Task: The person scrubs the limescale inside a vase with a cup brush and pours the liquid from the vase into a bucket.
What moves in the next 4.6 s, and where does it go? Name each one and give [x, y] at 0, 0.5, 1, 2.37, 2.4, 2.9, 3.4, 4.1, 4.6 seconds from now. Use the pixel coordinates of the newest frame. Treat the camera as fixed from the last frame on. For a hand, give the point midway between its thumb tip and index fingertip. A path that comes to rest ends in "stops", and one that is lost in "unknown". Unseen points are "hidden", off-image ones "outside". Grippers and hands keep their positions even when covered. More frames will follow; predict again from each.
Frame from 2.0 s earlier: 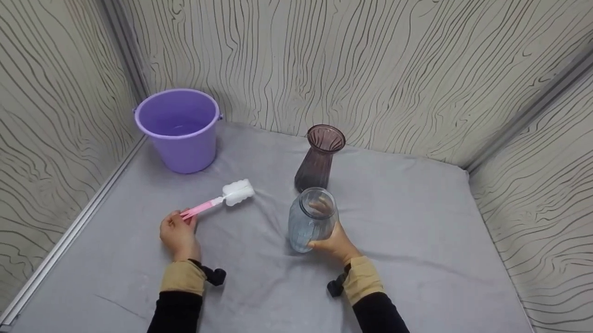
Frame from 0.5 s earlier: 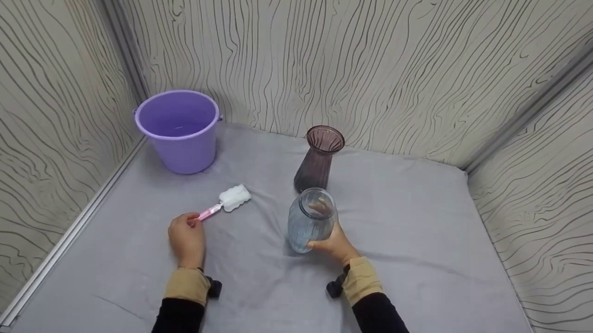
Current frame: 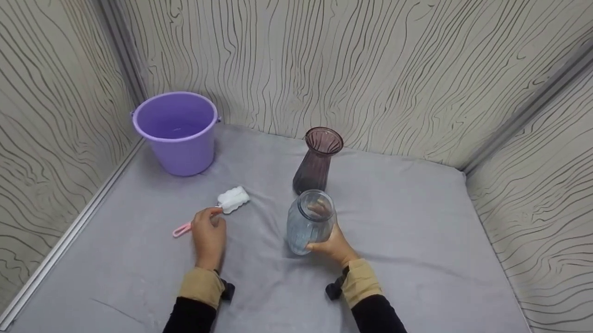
clear gray ribbed glass vase: [309, 222] [310, 222] [309, 222] [293, 196] [292, 194] [263, 160] [239, 135] [224, 128] [224, 129]
left hand: [229, 223] [276, 218] [303, 237] [292, 208] [291, 206] [265, 176] [242, 153] [230, 143] [231, 143]
right hand: [318, 230] [318, 230] [319, 230] [304, 212] [304, 209] [288, 177] [270, 159] [257, 147] [255, 146]

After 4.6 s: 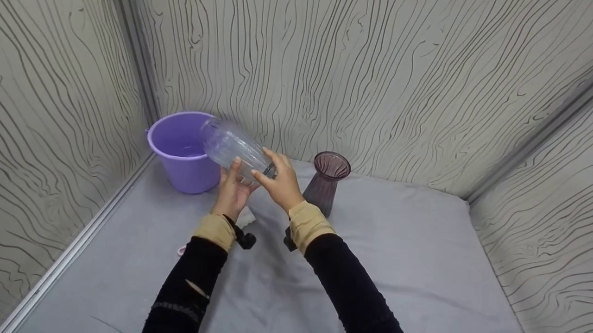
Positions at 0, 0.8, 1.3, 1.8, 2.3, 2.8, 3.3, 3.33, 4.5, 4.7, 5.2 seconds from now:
clear gray ribbed glass vase: [236, 150] [231, 147] [228, 145] [220, 140] [210, 136] [209, 138] [219, 149] [220, 149] [287, 196] [303, 206] [338, 222]
left hand: [242, 164] [241, 161] [234, 161] [230, 160] [221, 149] [222, 153] [229, 162] [229, 163] [282, 211] [297, 221] [331, 233]
right hand: [265, 167] [259, 162] [253, 157] [244, 151] [226, 147] [228, 155] [251, 173] [252, 175] [302, 221] [311, 227] [341, 237]

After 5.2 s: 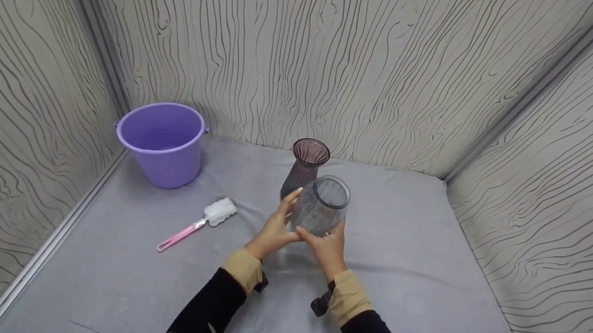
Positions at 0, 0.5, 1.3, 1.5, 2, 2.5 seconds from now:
clear gray ribbed glass vase: [320, 208] [352, 215] [398, 228] [409, 233] [422, 236] [422, 238]
left hand: [313, 219] [344, 224] [379, 240] [392, 245] [404, 254] [405, 259]
right hand: [323, 223] [355, 229] [400, 242] [409, 247] [422, 253] [422, 256]

